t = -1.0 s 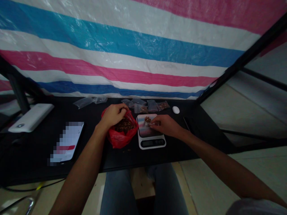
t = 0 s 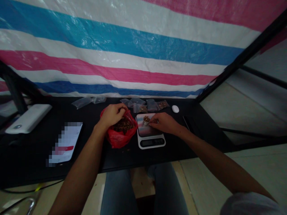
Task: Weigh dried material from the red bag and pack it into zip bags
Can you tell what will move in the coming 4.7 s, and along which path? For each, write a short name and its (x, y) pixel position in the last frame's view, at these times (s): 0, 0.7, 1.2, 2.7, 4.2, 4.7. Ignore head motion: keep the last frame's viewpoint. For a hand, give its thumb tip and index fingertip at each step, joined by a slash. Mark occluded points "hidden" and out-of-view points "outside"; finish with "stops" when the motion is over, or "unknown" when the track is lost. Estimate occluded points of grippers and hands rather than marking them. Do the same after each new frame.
left hand: (124, 109)/(128, 111) (124, 109)/(128, 111) (124, 109)/(128, 111) (116, 116)/(125, 114) (118, 128)/(124, 125) (121, 125)/(124, 126)
right hand: (151, 124)/(151, 124) (144, 126)/(143, 126) (130, 149)/(130, 149) (126, 153)/(126, 152) (123, 128)/(124, 126) (130, 126)/(126, 128)

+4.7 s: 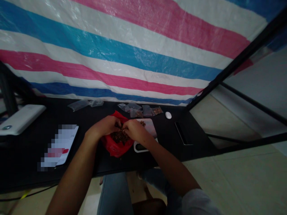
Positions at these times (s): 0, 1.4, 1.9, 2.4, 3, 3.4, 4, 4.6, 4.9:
left hand: (118, 129)/(121, 130) (121, 128)/(123, 128) (121, 128)/(123, 128) (123, 127)/(125, 127) (126, 126)/(127, 126) (131, 125)/(131, 125) (131, 129)/(132, 128) (130, 130)/(130, 130) (129, 130)/(129, 129)
right hand: (126, 130)/(123, 132) (141, 120)/(140, 118) (141, 123)/(140, 120) (146, 119)/(144, 118) (147, 125)/(144, 125) (140, 126)/(137, 125) (134, 127)/(130, 127) (144, 121)/(142, 122) (143, 121)/(141, 121)

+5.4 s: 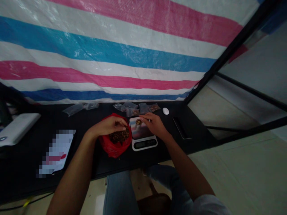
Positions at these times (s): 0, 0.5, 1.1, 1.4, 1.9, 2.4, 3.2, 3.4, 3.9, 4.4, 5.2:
small clear measuring cup: (138, 123) (138, 123) (138, 123) (138, 123) (138, 123) (138, 122) (140, 119) (139, 118) (134, 116) (136, 114) hidden
clear zip bag with dried material: (133, 112) (133, 112) (131, 109) (126, 109) (127, 120) (127, 121) (128, 120) (127, 120) (127, 118) stops
left hand: (127, 129)/(128, 129) (126, 114)/(127, 112) (128, 110)/(127, 112) (123, 105)/(122, 107) (132, 126)/(132, 115) (133, 129)/(133, 114) (133, 126)/(134, 111) (133, 124)/(133, 109) (132, 123)/(131, 109) (133, 125)/(132, 108) (135, 121)/(129, 113)
right hand: (140, 118)/(137, 118) (155, 115)/(150, 113) (155, 118)/(151, 116) (152, 120)/(150, 117) (142, 128)/(143, 118) (138, 127)/(139, 116) (135, 122)/(133, 118) (135, 121)/(131, 118) (133, 120)/(127, 115) (137, 118)/(132, 110) (134, 119)/(133, 120)

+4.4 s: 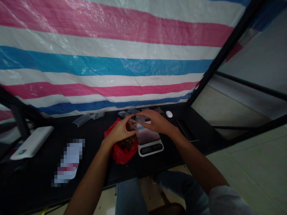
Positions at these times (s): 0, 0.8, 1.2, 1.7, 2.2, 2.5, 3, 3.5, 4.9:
small clear measuring cup: (139, 120) hidden hidden hidden hidden hidden hidden hidden (120, 130)
clear zip bag with dried material: (132, 125) (132, 124) (135, 124) (134, 126) (132, 126) (132, 128) (132, 126) (162, 109) (165, 118)
left hand: (138, 131)/(135, 115) (139, 127)/(133, 120) (136, 122)/(138, 122) (135, 120)/(136, 122) (134, 119)/(133, 121) stops
right hand: (141, 124)/(135, 117) (138, 125)/(137, 126) (140, 123)/(140, 124) (138, 123)/(137, 124) (135, 122)/(136, 123) (134, 121)/(134, 124) (138, 123)/(141, 126) (162, 108)/(162, 108) (125, 134)/(122, 135)

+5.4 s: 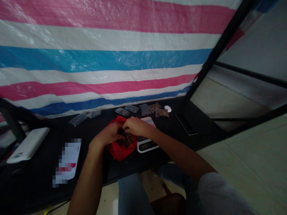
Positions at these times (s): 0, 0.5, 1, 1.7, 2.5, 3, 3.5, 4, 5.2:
small clear measuring cup: (121, 131) (144, 121) (143, 123) (143, 126) stops
left hand: (122, 136)/(128, 133) (123, 136)/(129, 131) (121, 133)/(127, 133) (121, 134)/(125, 133) (124, 130)/(127, 129) (130, 130)/(129, 129) (144, 123)/(146, 123) (144, 124)/(147, 127) (140, 118)/(144, 120)
right hand: (127, 130)/(124, 132) (143, 120)/(140, 124) (144, 123)/(142, 125) (151, 121)/(149, 123) (145, 122)/(144, 123) (147, 101)/(147, 106) (147, 104)/(147, 109) (147, 105)/(147, 110) (148, 130)/(149, 132)

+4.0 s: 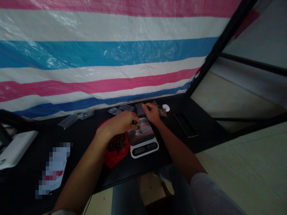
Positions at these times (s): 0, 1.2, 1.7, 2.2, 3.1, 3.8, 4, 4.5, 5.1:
left hand: (137, 127)/(141, 129) (133, 120)/(138, 122) (130, 129)/(132, 131) (129, 123)/(132, 125) (118, 142)/(122, 141) (120, 129)/(125, 129) (131, 124)/(136, 125) (137, 127)/(141, 130) (138, 126)/(142, 130)
right hand: (142, 105)/(142, 110) (143, 132)/(144, 134) (140, 125)/(138, 126) (141, 109)/(144, 115) (144, 105)/(142, 110) (141, 106)/(141, 112) stops

